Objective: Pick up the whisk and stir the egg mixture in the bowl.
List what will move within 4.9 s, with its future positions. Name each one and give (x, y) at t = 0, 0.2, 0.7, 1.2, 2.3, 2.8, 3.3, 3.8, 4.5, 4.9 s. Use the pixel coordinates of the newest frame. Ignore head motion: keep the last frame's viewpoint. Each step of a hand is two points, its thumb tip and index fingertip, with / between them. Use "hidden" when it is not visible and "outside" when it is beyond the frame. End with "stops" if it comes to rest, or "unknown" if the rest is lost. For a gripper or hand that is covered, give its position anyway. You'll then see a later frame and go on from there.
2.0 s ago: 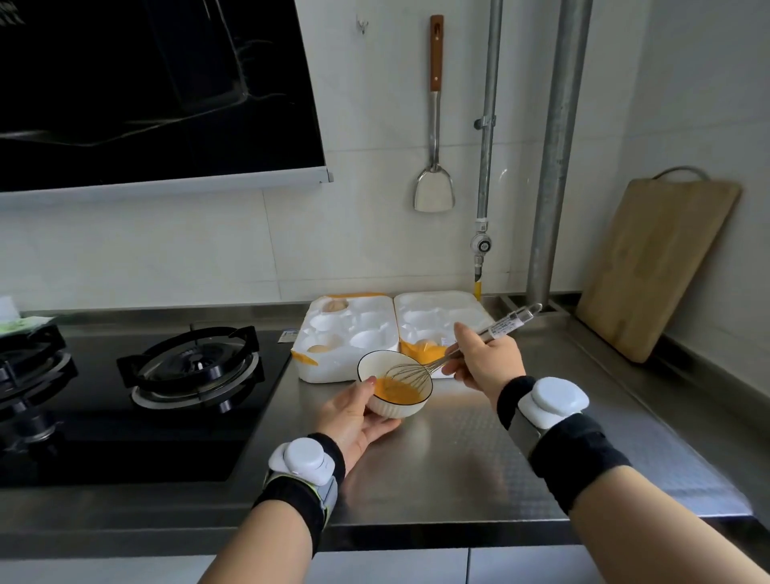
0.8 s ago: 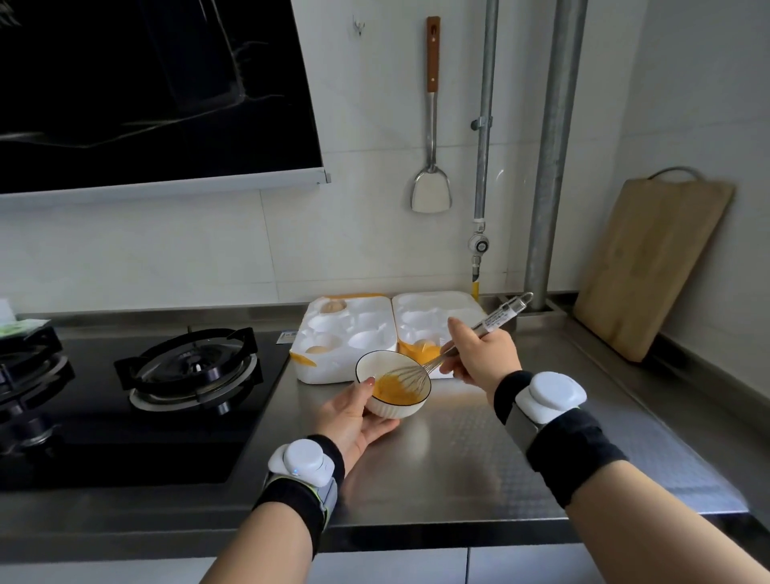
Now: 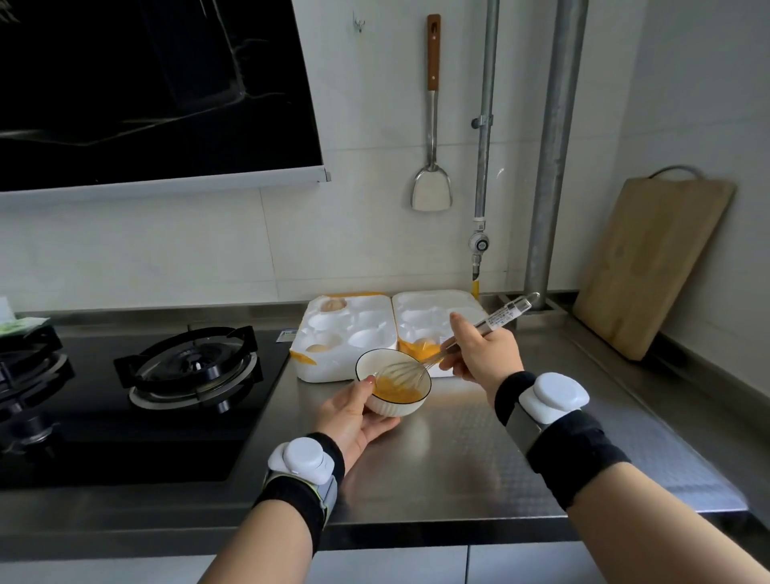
steel wire whisk: (460, 342) (460, 339) (460, 345) (442, 354) (462, 351) (466, 352) (462, 347) (457, 351) stops
right hand: (455, 314)/(444, 350) (457, 311)/(445, 348) (458, 316)/(446, 352) (423, 346)/(427, 358) (457, 330)/(446, 353) (463, 328)/(450, 352) (462, 326)/(447, 348) (455, 327)/(443, 351) stops

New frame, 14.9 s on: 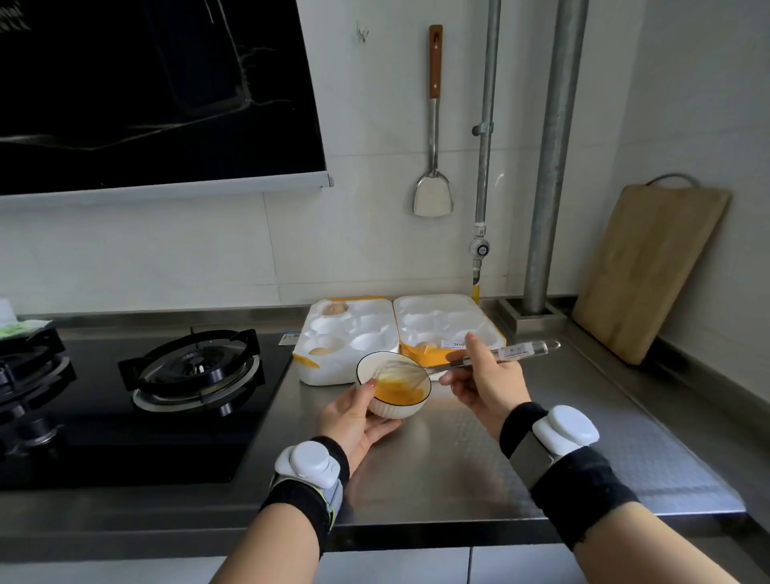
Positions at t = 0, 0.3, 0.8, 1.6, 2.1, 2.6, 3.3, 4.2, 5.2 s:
steel wire whisk: (464, 362) (464, 362) (464, 358) (465, 356) (463, 358) (460, 365) (478, 362) (470, 379) (461, 380)
right hand: (466, 335)/(447, 360) (463, 334)/(446, 359) (467, 333)/(448, 358) (466, 332)/(449, 356) (461, 333)/(443, 357) (462, 337)/(445, 360) (480, 348)/(464, 356) (475, 368)/(463, 376) (467, 364)/(474, 380)

